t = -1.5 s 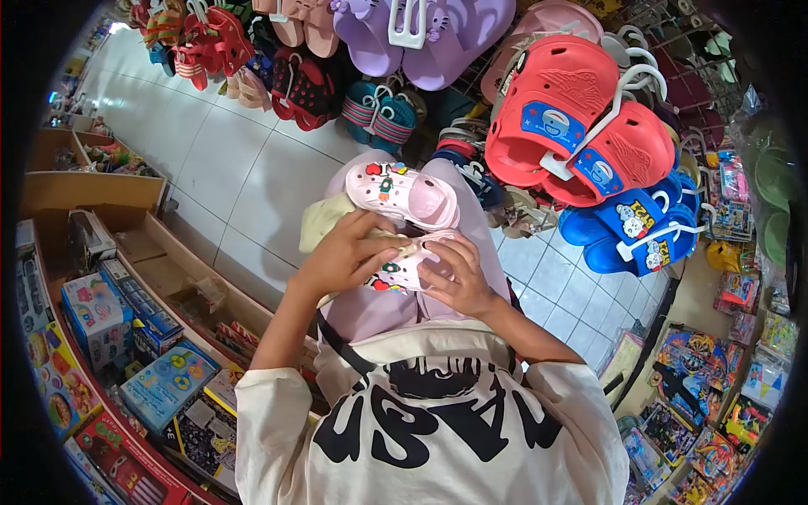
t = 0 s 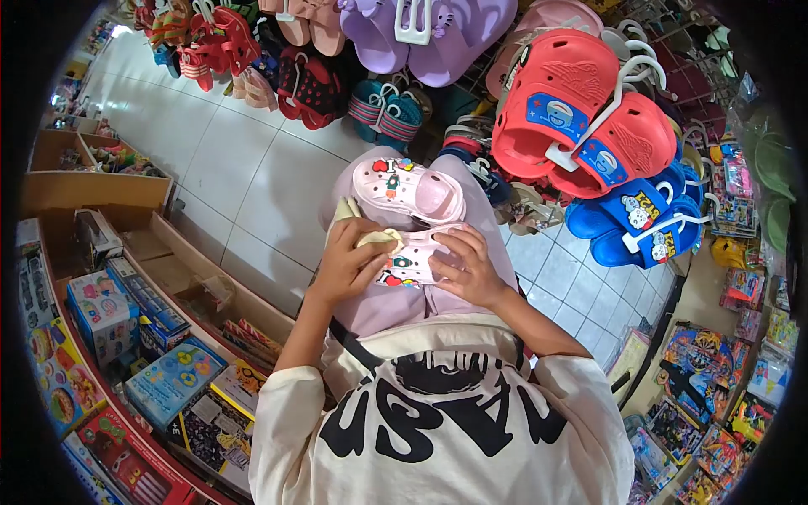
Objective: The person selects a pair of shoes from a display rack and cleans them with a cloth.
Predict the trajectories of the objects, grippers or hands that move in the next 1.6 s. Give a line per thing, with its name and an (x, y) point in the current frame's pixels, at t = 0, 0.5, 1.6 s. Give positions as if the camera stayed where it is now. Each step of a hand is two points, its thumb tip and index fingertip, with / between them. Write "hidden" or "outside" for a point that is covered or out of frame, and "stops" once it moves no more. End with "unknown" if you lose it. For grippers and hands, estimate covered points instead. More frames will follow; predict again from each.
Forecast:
pale yellow cloth: (360, 230) (358, 230) (331, 241)
left hand: (385, 259)/(388, 245) (381, 265)/(390, 243) (339, 244)/(347, 235)

